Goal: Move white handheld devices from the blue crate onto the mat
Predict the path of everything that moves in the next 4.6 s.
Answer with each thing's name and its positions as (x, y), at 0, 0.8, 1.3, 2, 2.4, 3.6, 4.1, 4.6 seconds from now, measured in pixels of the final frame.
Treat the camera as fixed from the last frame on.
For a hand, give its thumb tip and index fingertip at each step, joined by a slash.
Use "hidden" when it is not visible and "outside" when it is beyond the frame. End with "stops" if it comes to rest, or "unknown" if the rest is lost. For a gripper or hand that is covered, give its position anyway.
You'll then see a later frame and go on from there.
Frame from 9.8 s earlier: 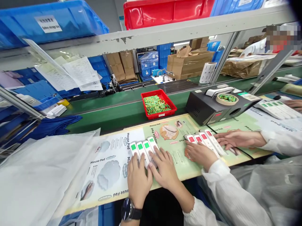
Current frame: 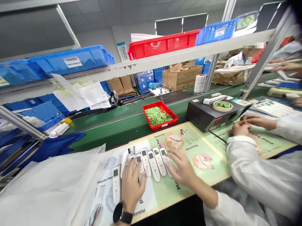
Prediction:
bunch of white thermometers: (155, 162) (155, 156) (181, 159) (190, 156) (190, 156) (190, 156) (190, 156) hidden
bunch of white thermometers: (126, 172) (129, 171) (129, 171) (130, 169) (134, 170) (134, 170) (173, 157) (172, 166)
left hand: (142, 173)/(142, 162) (154, 173)/(154, 159) (176, 176)/(179, 159) (125, 166)/(122, 162) (130, 180)/(131, 169) (129, 181)/(130, 171) (175, 167)/(172, 156) outside
right hand: (168, 160)/(165, 153) (163, 172)/(158, 158) (186, 174)/(183, 158) (161, 208)/(157, 183) (139, 192)/(139, 170) (139, 184)/(135, 170) (176, 165)/(175, 154) (157, 223)/(156, 216)

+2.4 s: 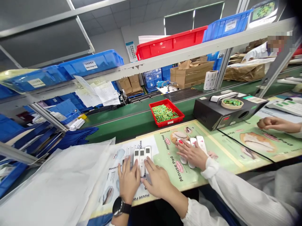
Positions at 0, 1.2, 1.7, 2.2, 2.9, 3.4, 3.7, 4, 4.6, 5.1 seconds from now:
bunch of white thermometers: (139, 161) (139, 161) (176, 151) (174, 159) hidden hidden hidden hidden hidden hidden
left hand: (136, 169)/(137, 160) (135, 170)/(136, 161) (178, 161)/(175, 151) outside unknown
right hand: (143, 180)/(144, 161) (144, 173)/(141, 161) (180, 159)/(178, 149) (159, 206)/(158, 201) outside outside outside outside unknown

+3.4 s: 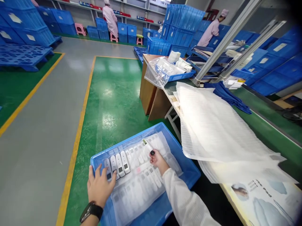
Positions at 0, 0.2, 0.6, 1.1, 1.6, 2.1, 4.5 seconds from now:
white handheld thermometer: (149, 148) (132, 159) (128, 159) (128, 158) (127, 157) (129, 157) hidden
bunch of white thermometers: (120, 164) (120, 164) (120, 164) (120, 164) (118, 163) (119, 162) (142, 170)
left hand: (113, 172)/(107, 169) (113, 172)/(108, 171) (114, 173)/(108, 172) (113, 175)/(108, 173) (114, 173)/(108, 173) (113, 171)/(109, 172) (135, 163)/(134, 164)
right hand: (150, 151)/(149, 155) (135, 169)/(138, 167) (132, 172)/(134, 165) unknown

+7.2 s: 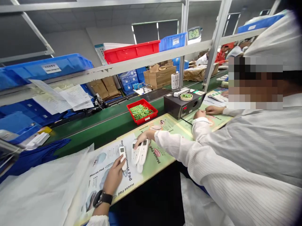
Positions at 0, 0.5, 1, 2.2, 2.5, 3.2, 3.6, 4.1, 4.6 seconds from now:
bunch of white thermometers: (140, 153) (140, 149) (133, 153) (136, 153) (134, 153) (132, 149) (154, 140) (164, 133) (164, 133)
white handheld thermometer: (123, 157) (121, 154) (119, 155) (120, 150) (121, 149) (122, 148) (122, 148) (121, 150) (142, 139)
left hand: (119, 167)/(126, 158) (133, 157)/(131, 149) (128, 158)/(126, 152) (133, 159)/(130, 151) (135, 163)/(130, 153) (134, 160)/(130, 151) (158, 152)/(154, 142) (133, 156)/(121, 153) (149, 148)/(142, 142)
right hand: (135, 150)/(138, 147) (133, 148)/(137, 142) (122, 146)/(128, 144) (140, 147)/(144, 146) (141, 168)/(140, 153) (135, 164)/(135, 150) (156, 146)/(156, 138) (169, 143)/(170, 137) (164, 163)/(161, 164)

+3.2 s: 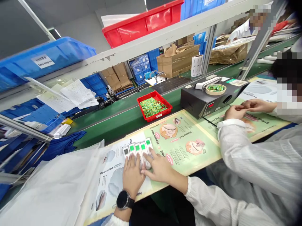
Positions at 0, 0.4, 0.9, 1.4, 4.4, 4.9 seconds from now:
bunch of white thermometers: (141, 153) (166, 144) (180, 137) (180, 137) hidden hidden
white handheld thermometer: (126, 154) (126, 154) (128, 158) (151, 146) (159, 154) (159, 154)
left hand: (143, 166)/(139, 155) (171, 160)/(166, 147) (142, 162)/(129, 156) (160, 155)/(152, 145) unknown
right hand: (143, 173)/(144, 155) (169, 154)/(169, 143) (186, 153)/(187, 145) (178, 177)/(174, 176) unknown

